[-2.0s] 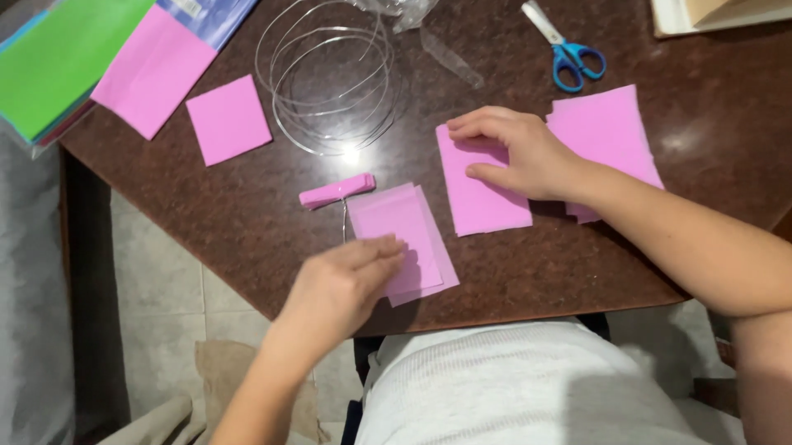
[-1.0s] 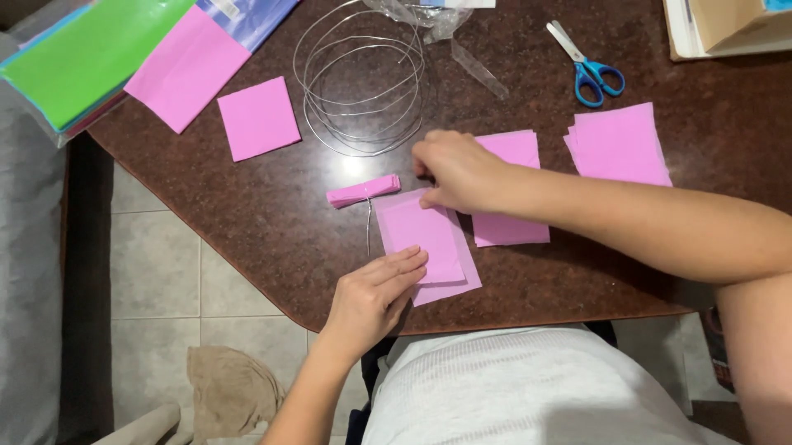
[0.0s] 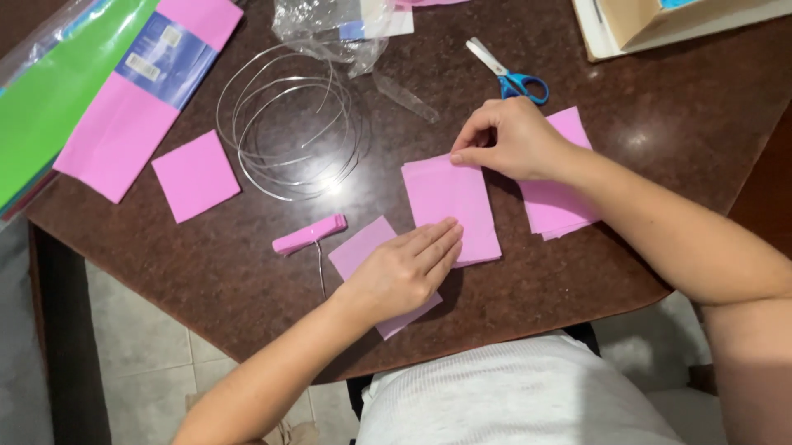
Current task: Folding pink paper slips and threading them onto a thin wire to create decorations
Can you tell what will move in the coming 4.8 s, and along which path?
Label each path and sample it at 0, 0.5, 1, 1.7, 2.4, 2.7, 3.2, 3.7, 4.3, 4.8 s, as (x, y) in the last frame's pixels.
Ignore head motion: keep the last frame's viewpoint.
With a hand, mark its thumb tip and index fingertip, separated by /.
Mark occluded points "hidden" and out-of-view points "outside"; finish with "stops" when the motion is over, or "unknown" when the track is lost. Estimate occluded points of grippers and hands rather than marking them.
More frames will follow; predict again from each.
pink tissue paper sheet: (381, 274) (381, 274) (381, 274) (381, 274) (407, 263) (454, 212) (450, 209) (451, 209) hidden hidden
left hand: (452, 256)/(460, 244) (448, 256)/(457, 241) (449, 259)/(459, 243) (403, 343)/(395, 330) (406, 316)/(407, 313) (451, 266)/(454, 258) (442, 261)/(449, 251) (439, 257)/(446, 248) (460, 283)/(446, 255) (462, 298)/(450, 254)
right hand: (454, 159)/(456, 148) (450, 165)/(453, 154) (453, 165)/(455, 155) (400, 229)/(397, 210) (396, 223)/(390, 211) (454, 170)/(454, 160) (446, 168)/(449, 159) (444, 169)/(449, 160) (445, 150)/(453, 144) (466, 168)/(439, 182)

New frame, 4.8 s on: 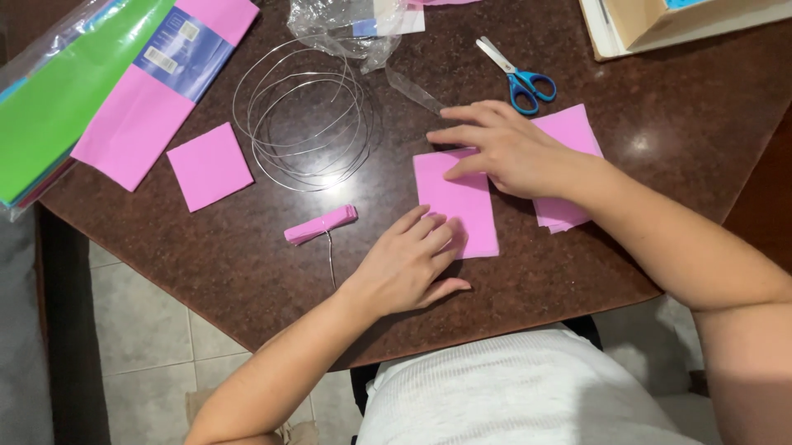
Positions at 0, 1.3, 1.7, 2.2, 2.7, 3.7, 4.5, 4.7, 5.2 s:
stack of pink tissue paper slips: (455, 204) (448, 193) (443, 192) (440, 191) (440, 192) (446, 200) stops
left hand: (472, 284)/(460, 242) (444, 251)/(437, 245) (448, 240)/(438, 242) (438, 239)/(423, 243) (434, 237)/(421, 240) (401, 214)/(387, 174) (441, 250)/(417, 196) (461, 268)/(436, 197) (448, 266)/(432, 197)
right hand: (476, 160)/(450, 173) (469, 237)/(477, 234) (470, 231)/(470, 231) (473, 231)/(481, 227) (475, 230)/(483, 227) (510, 162)/(491, 131) (503, 159)/(486, 137) (481, 163)/(467, 153) (471, 261)/(460, 233)

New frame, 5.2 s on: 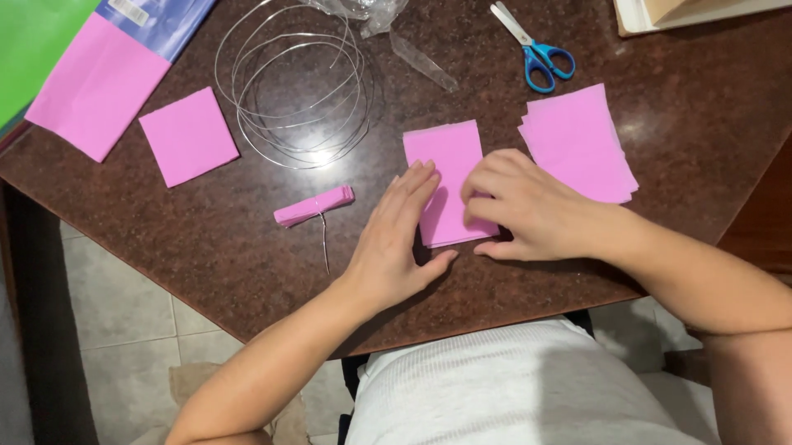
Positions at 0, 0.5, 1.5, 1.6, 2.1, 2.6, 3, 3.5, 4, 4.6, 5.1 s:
left hand: (453, 253)/(440, 179) (438, 240)/(445, 213) (444, 236)/(443, 214) (444, 231)/(444, 215) (436, 220)/(443, 208) (436, 213)/(442, 210) (432, 207)/(439, 201) (457, 234)/(465, 230) (455, 231)/(461, 224) (452, 232)/(455, 222) (440, 216)/(429, 180)
right hand: (477, 249)/(467, 219) (475, 250)/(495, 246) (474, 254)/(477, 246) (475, 254)/(478, 246) (476, 235)/(477, 224) (479, 240)/(482, 223) (511, 174)/(491, 185) (482, 178)/(476, 153) (467, 147)/(475, 137) (467, 144)/(474, 132) (482, 126)/(482, 124)

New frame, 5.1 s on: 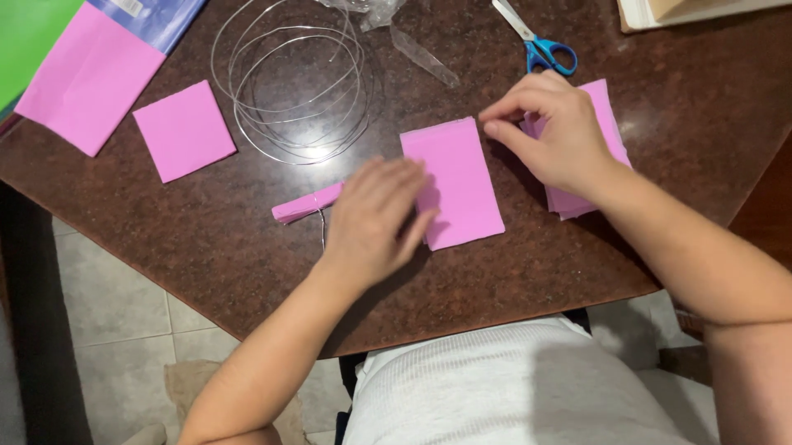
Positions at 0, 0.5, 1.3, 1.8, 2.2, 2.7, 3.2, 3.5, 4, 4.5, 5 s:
left hand: (442, 213)/(431, 176) (414, 175)/(415, 118) (418, 175)/(421, 122) (416, 175)/(421, 132) (420, 175)/(415, 148) (422, 176)/(417, 153) (429, 172)/(420, 104) (425, 165)/(424, 110) (425, 162)/(424, 119) (434, 175)/(427, 125) (446, 215)/(443, 184)
right hand: (485, 122)/(485, 120) (443, 164)/(443, 130) (445, 163)/(449, 136) (462, 172)/(461, 155) (458, 176)/(447, 132) (456, 176)/(457, 146) (451, 137)/(458, 133) (450, 133)/(457, 131) (459, 239)/(463, 211) (449, 242)/(462, 214) (470, 200)/(464, 161)

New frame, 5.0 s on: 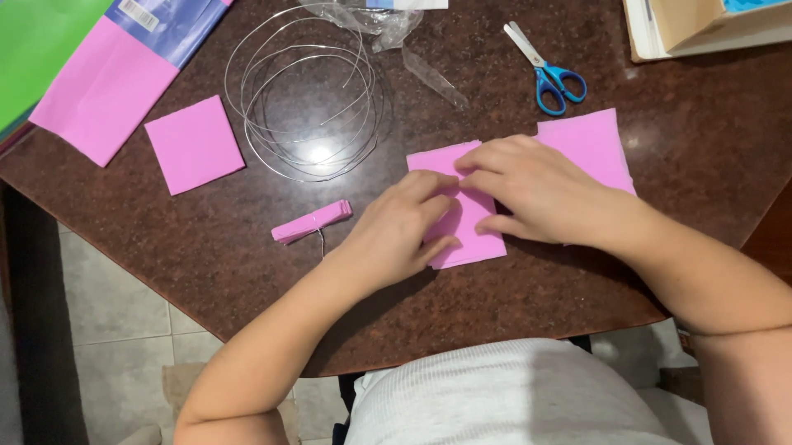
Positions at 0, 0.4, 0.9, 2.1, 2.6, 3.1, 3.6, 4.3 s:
left hand: (453, 241)/(451, 211) (452, 286)/(449, 261) (465, 263)/(453, 253) (444, 255)/(437, 241) (442, 247)/(433, 249) (435, 243)/(426, 242) (433, 230)/(424, 225) (436, 231)/(425, 235)
right hand: (477, 227)/(472, 188) (481, 236)/(469, 194) (483, 254)/(491, 252) (483, 241)/(492, 233) (487, 242)/(497, 240) (483, 234)/(495, 231) (476, 224)/(485, 218) (484, 225)/(491, 226)

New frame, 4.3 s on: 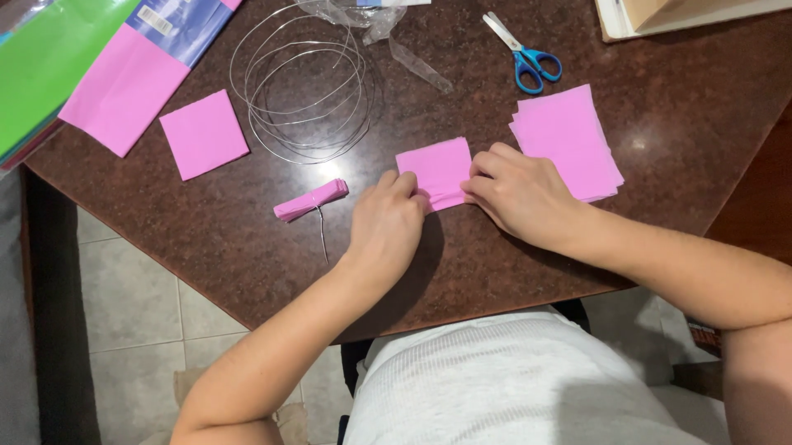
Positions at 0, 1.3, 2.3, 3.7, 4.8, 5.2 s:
left hand: (428, 204)/(417, 209) (443, 192)/(441, 185) (427, 194)/(424, 187) (422, 198)/(417, 190) (422, 179)/(432, 172) (434, 184)/(433, 176)
right hand: (470, 194)/(477, 194) (465, 186)/(477, 182) (458, 188)/(467, 183) (455, 178)/(465, 176) (455, 172)/(462, 162) (449, 175)/(451, 167)

